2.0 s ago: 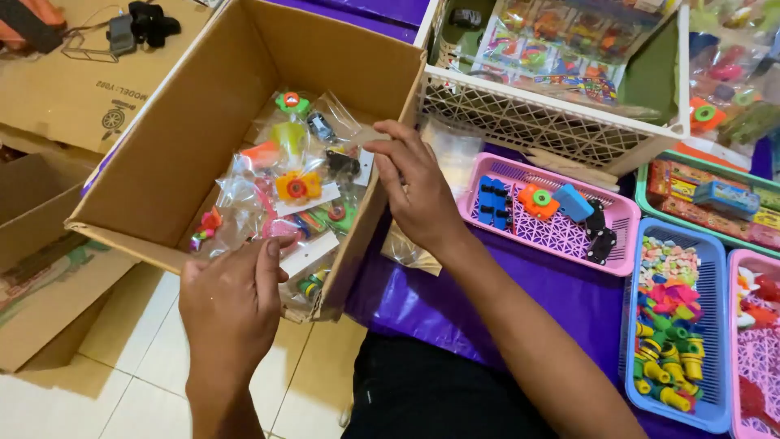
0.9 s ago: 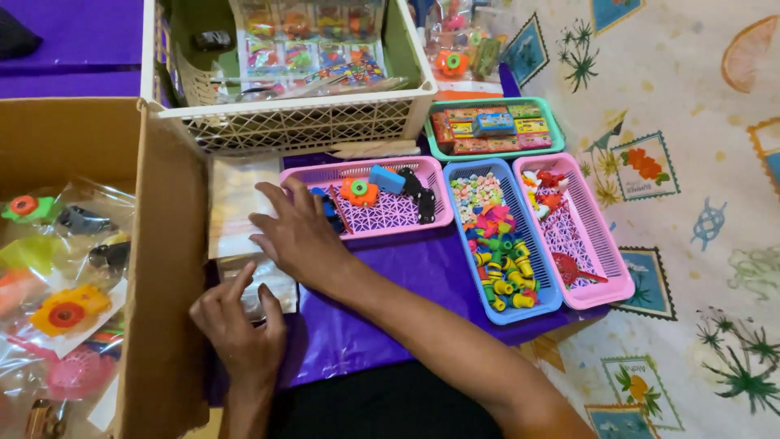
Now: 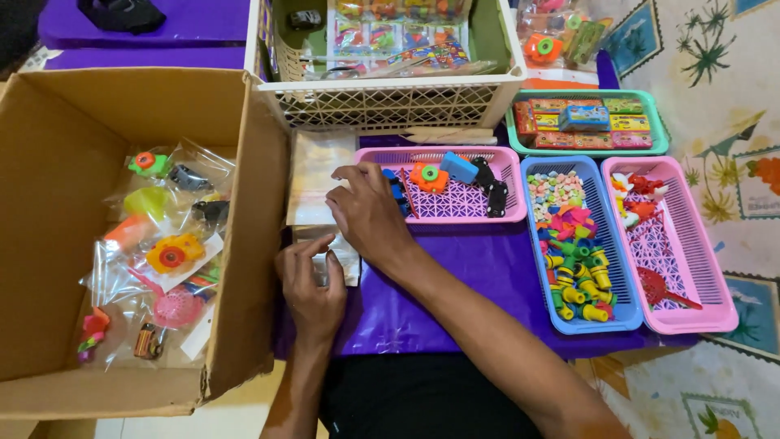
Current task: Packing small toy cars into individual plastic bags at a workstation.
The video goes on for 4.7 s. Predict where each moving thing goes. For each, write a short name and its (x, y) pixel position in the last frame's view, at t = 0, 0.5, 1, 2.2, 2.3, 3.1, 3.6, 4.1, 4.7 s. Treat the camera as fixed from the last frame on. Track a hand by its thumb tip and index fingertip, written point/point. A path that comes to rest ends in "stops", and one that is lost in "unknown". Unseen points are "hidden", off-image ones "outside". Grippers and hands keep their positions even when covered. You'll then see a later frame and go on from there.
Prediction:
left hand: (330, 253)/(332, 235) (308, 267)/(316, 252) (289, 281)/(302, 281) (303, 269)/(312, 262) (303, 268)/(313, 261) (304, 269)/(314, 262) (303, 269)/(313, 262) (304, 266)/(314, 260) (333, 282)/(313, 276)
right hand: (332, 200)/(334, 200) (336, 206)/(336, 201) (329, 284)/(334, 268) (318, 221)/(309, 219) (321, 222)/(309, 225) (314, 226)/(308, 221) (305, 222)/(310, 221) (303, 227)/(310, 225) (333, 234)/(335, 233)

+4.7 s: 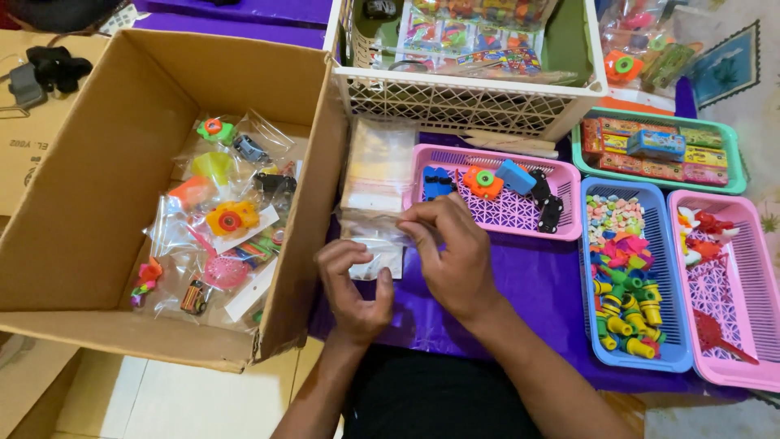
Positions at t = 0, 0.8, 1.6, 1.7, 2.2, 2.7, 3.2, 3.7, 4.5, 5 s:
clear plastic bag with white header: (378, 229) (432, 247) (454, 253) (460, 273) (466, 316) (466, 316) (466, 316) (466, 316) (465, 311) (493, 304)
clear plastic bag with white header: (375, 232) (409, 274) (392, 251) (389, 250) (385, 259) (392, 292) (386, 301) (384, 305) (370, 305) (356, 286)
left hand: (386, 268)/(369, 259) (415, 260)/(402, 258) (379, 250)/(389, 237) (376, 253)/(382, 236) (385, 263)/(393, 262) (380, 281)/(392, 285) (367, 298)/(375, 293) (371, 300)/(386, 282) (390, 274)/(379, 239) (408, 284)/(403, 254)
right hand: (401, 220)/(403, 219) (438, 226)/(445, 202) (458, 244)/(456, 236) (463, 266)/(460, 252) (437, 291)/(447, 239) (402, 276)/(391, 264) (424, 290)/(378, 266) (423, 272)/(381, 239) (436, 316)/(455, 269) (469, 321)/(475, 286)

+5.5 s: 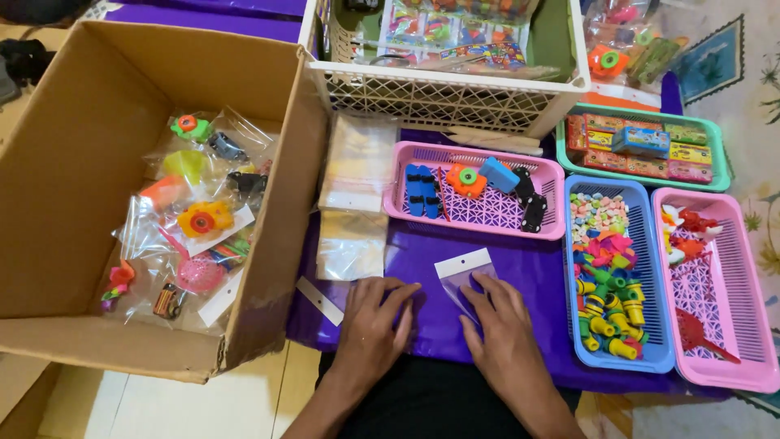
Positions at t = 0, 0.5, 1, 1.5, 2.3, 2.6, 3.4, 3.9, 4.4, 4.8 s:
clear plastic bag with white header: (478, 300) (477, 311) (463, 280) (472, 284) (484, 296) (478, 297) (455, 306) stops
left hand: (409, 303)/(414, 283) (457, 307)/(435, 250) (425, 267)/(426, 274) (429, 271)/(431, 272) (430, 291)/(431, 286) (428, 295)/(433, 287) (462, 290)/(446, 236) (473, 292)/(460, 255) (471, 293)/(461, 279) (470, 293)/(460, 282)
right hand: (462, 317)/(463, 287) (489, 302)/(480, 296) (503, 305)/(499, 296) (509, 299)/(514, 290) (520, 312)/(532, 308) (521, 311)/(511, 300) (470, 354)/(464, 332) (454, 351)/(454, 314) (456, 352)/(450, 315) (454, 351)/(444, 313)

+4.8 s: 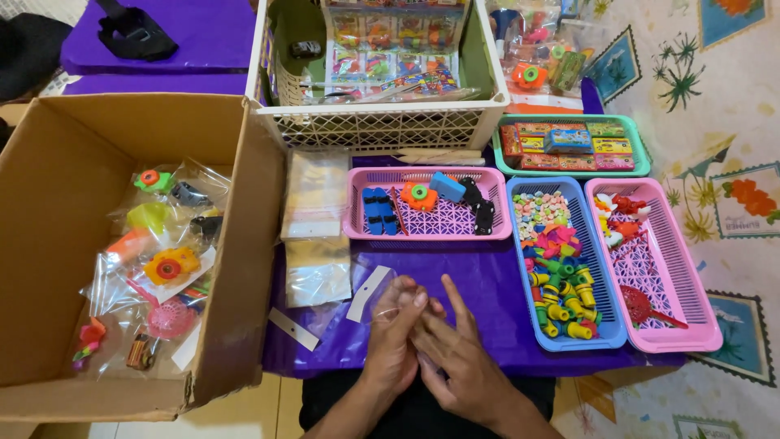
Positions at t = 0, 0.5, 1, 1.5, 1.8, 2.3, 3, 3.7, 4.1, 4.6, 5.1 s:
clear plastic bag with white header: (406, 312) (406, 310) (409, 311) (409, 310) (399, 309) (397, 307) (404, 299) (421, 306) (423, 310) (422, 313) (423, 322)
left hand: (425, 296)/(416, 287) (429, 297)/(419, 287) (439, 306)/(433, 292) (435, 302)/(426, 293) (418, 290)/(409, 283) (412, 289)/(404, 283) (402, 289)/(378, 247) (424, 343)/(434, 272) (431, 342)/(435, 274) (439, 338)/(435, 288) (433, 334)/(436, 294)
right hand: (417, 352)/(401, 317) (418, 351)/(399, 315) (416, 349)/(392, 307) (417, 355)/(404, 308) (424, 353)/(400, 321) (413, 360)/(399, 321) (438, 337)/(416, 312) (466, 338)/(421, 321) (473, 345)/(417, 325) (480, 338)/(430, 316) (478, 338)/(430, 322)

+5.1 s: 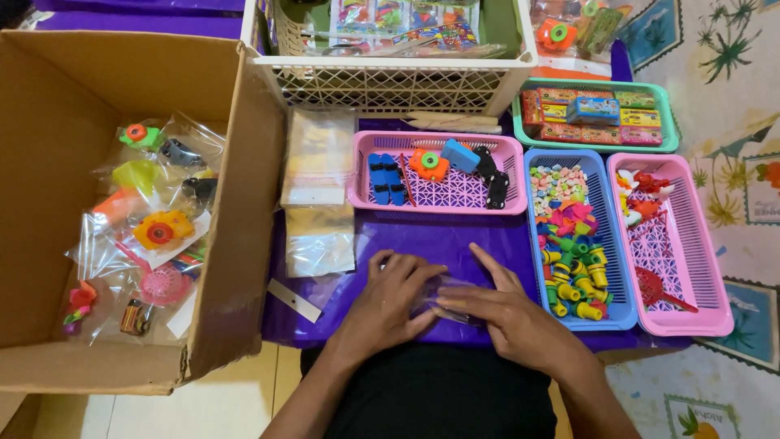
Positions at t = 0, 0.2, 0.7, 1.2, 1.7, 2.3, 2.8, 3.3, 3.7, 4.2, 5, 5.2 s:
clear plastic bag with white header: (429, 299) (429, 300) (428, 303) (428, 305) (429, 302) (441, 301) (443, 303) (433, 287) (434, 278) (426, 300) stops
red toy skateboard: (407, 180) (407, 180) (407, 180) (407, 180) (407, 180) (411, 181) (451, 162) (519, 228) (517, 254) (465, 275) (459, 278) (446, 272)
left hand: (439, 311)/(445, 271) (434, 316)/(447, 270) (430, 323)/(448, 274) (445, 339)/(448, 276) (446, 329)/(443, 277) (445, 324)/(448, 280) (450, 325)/(448, 281) (444, 322)/(445, 272) (437, 316)/(446, 247) (451, 287)/(437, 244) (437, 269)/(432, 260) (459, 285)/(416, 231)
right hand: (485, 316)/(437, 299) (485, 310)/(441, 305) (473, 313)/(438, 317) (468, 322)/(451, 326) (486, 303)/(451, 301) (415, 185)/(405, 192) (450, 166)/(460, 160) (532, 229)/(533, 206) (542, 251)/(539, 236) (496, 266)/(496, 273) (496, 269)/(469, 256) (477, 275)/(467, 260)

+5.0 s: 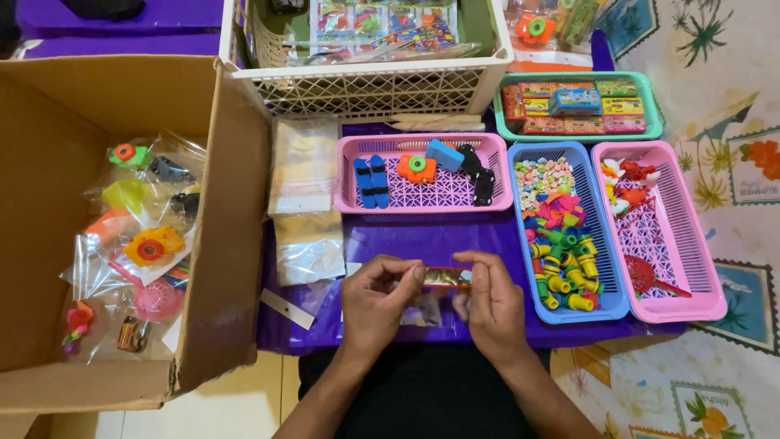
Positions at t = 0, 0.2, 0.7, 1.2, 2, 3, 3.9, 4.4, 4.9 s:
left hand: (421, 269)/(416, 261) (443, 284)/(398, 233) (411, 264)/(403, 238) (427, 268)/(408, 232) (415, 263)/(404, 238) (417, 272)/(419, 269) (433, 294)/(428, 254) (414, 281)/(400, 289) (421, 295)/(415, 271)
right hand: (478, 266)/(453, 255) (460, 273)/(450, 259) (462, 276)/(449, 267) (458, 274)/(446, 262) (474, 263)/(452, 248) (473, 274)/(474, 264) (464, 285)/(473, 285) (461, 290)/(470, 288) (473, 291)/(478, 295)

